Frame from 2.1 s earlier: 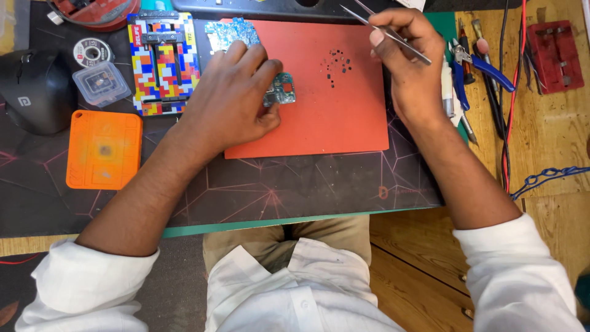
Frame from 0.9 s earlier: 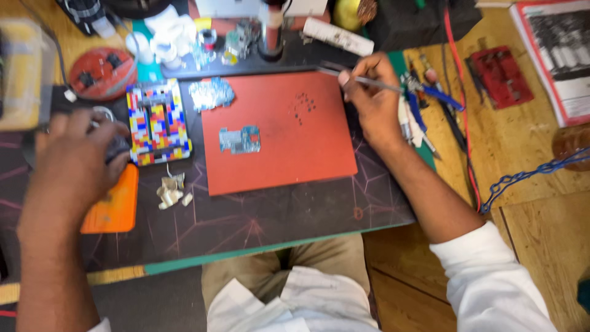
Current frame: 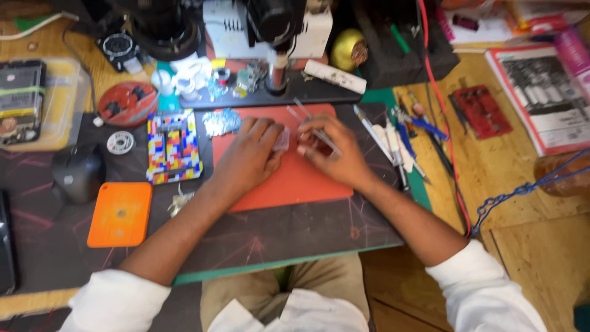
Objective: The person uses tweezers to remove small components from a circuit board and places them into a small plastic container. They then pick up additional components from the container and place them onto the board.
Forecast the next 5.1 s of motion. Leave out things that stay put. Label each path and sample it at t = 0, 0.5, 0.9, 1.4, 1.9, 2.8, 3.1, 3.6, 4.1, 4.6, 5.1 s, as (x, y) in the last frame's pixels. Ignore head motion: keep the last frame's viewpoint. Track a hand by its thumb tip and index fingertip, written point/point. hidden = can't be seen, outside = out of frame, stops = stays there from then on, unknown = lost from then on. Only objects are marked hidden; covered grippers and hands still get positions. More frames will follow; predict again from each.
metal tweezers: (318, 132) (313, 136) (313, 132) (309, 134) (303, 140) (298, 144) (298, 143) (297, 139) (299, 146) (296, 145) (316, 133)
small clear plastic container with hinged lid: (279, 139) (277, 139) (274, 137) (275, 135) (278, 134) (267, 147) (268, 153) (266, 149) (260, 141) stops
small green circuit board with square cutout: (237, 180) (237, 180) (237, 180) (237, 180) (237, 180) (237, 180) (237, 180) (237, 180) (237, 180) (237, 180) (220, 173)
left hand: (278, 156)/(282, 128) (272, 162)/(272, 124) (253, 171)/(261, 112) (278, 159)/(280, 136) (270, 158)/(275, 142) (264, 143)/(259, 135) (255, 140)/(261, 131) (266, 160)/(265, 137) (259, 151)/(257, 132) (226, 133)/(216, 135) (217, 187)/(222, 162)
right hand: (300, 149)/(303, 131) (296, 158)/(299, 136) (296, 154)/(299, 129) (293, 153)/(292, 129) (290, 160)/(288, 136) (287, 165)/(284, 140) (287, 163)/(284, 139) (285, 158)/(285, 134) (289, 167)/(284, 146) (292, 162)/(282, 143) (305, 149)/(301, 129)

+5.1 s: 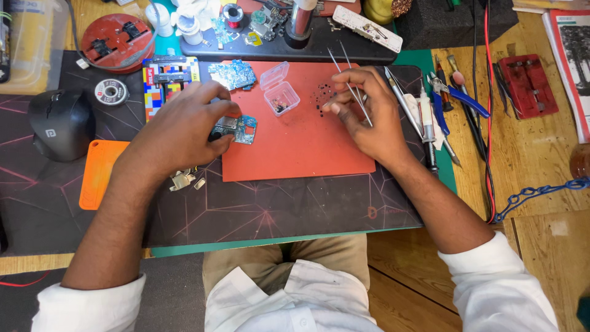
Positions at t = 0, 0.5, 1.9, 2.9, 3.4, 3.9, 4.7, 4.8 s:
metal tweezers: (353, 88) (391, 65) (361, 93) stops
small clear plastic container with hinged lid: (280, 95) (280, 95) (278, 101) (285, 107) stops
small green circuit board with square cutout: (236, 129) (250, 145) (256, 160) stops
left hand: (229, 142)/(236, 113) (250, 157)/(254, 130) (275, 128)/(270, 88) (280, 135)/(277, 95) stops
right hand: (335, 106)/(336, 81) (393, 68)/(368, 65) (346, 109)/(355, 91) (348, 105)/(356, 90) (349, 105)/(356, 92) (347, 108)/(355, 94) stops

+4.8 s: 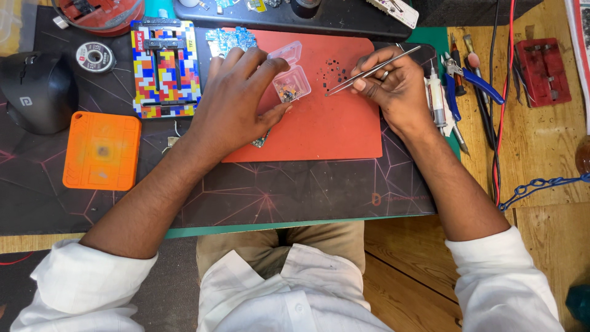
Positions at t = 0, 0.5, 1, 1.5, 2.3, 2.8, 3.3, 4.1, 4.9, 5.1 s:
metal tweezers: (374, 69) (376, 69) (375, 72) (376, 75) (360, 73) (365, 78) (356, 90) (360, 77) (360, 85) (353, 88)
right hand: (356, 84)/(368, 67) (356, 84)/(369, 67) (355, 89)/(369, 69) (356, 90)/(369, 72) (337, 89)/(352, 71) (343, 94)/(357, 75) (335, 102)/(346, 87) (336, 88)/(353, 75) (338, 96)/(353, 81) (333, 99)/(345, 83)

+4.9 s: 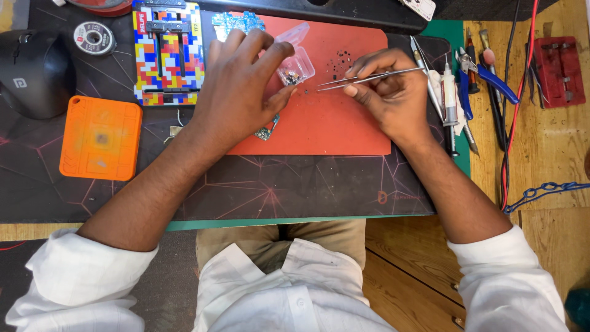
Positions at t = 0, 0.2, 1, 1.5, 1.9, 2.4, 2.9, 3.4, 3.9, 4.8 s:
metal tweezers: (372, 77) (363, 81) (362, 79) (369, 68) (371, 75) (373, 83) (393, 54) (384, 60) (379, 65) (378, 66)
left hand: (291, 93)/(290, 52) (292, 93)/(289, 51) (291, 93)/(289, 53) (294, 98)/(298, 65) (293, 97)/(303, 67) (293, 96)/(299, 66) (290, 93)/(296, 61) stops
right hand: (347, 88)/(365, 73) (342, 91)/(355, 75) (342, 89)/(356, 75) (344, 80)/(360, 63) (346, 81)/(360, 72) (356, 82)/(366, 87) (381, 58)/(393, 47) (369, 65)/(372, 54) (360, 68)/(363, 60) (357, 70)/(361, 60)

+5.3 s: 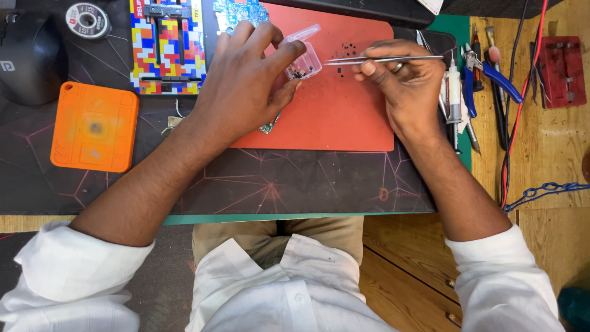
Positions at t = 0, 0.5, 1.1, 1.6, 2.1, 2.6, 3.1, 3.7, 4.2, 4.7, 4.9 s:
metal tweezers: (383, 60) (379, 64) (379, 63) (379, 67) (378, 74) (379, 75) (375, 72) (374, 69) (365, 73) (373, 69) (399, 47)
left hand: (296, 84)/(300, 49) (297, 84)/(301, 50) (297, 84)/(301, 50) (296, 84)/(300, 49) (296, 83)/(300, 48) (293, 84)/(300, 52) (294, 84)/(304, 54) (295, 82)/(302, 63) (298, 73)/(302, 60) (292, 65)/(293, 59) (289, 61)/(293, 56)
right hand: (365, 65)/(370, 53) (358, 70)/(363, 57) (358, 72)/(364, 57) (360, 73)/(365, 65) (362, 76)/(367, 76) (360, 76)/(365, 80) (358, 75)/(363, 71) (357, 74)/(364, 67) (352, 76)/(355, 73) (358, 73)/(364, 67) (385, 54)/(394, 40)

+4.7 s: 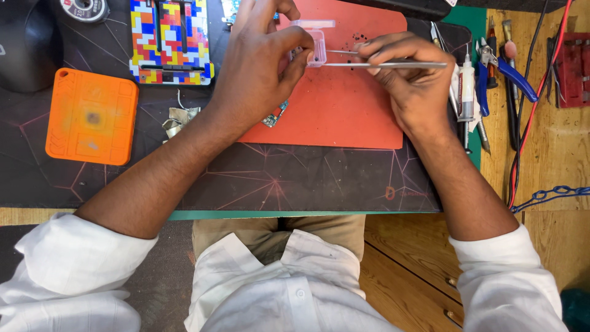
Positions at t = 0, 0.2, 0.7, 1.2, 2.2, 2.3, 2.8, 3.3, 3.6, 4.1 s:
metal tweezers: (384, 63) (413, 40) (421, 32) (412, 43) (399, 47) (391, 51) (390, 49) (380, 60) (390, 54) (410, 50)
left hand: (301, 55)/(302, 49) (298, 51)/(302, 46) (300, 53)/(298, 46) (302, 61)/(300, 37) (304, 63)/(308, 43) (303, 64)/(315, 47) (304, 64)/(309, 51) (308, 58)/(308, 50) (298, 53)/(303, 47) (293, 45)/(297, 40)
right hand: (368, 66)/(376, 60) (398, 47)/(408, 32) (406, 40)/(418, 22) (389, 47)/(402, 33) (377, 53)/(390, 41) (368, 59)/(378, 45) (369, 56)/(379, 43) (357, 66)/(369, 52) (370, 58)/(381, 47) (386, 52)/(396, 45)

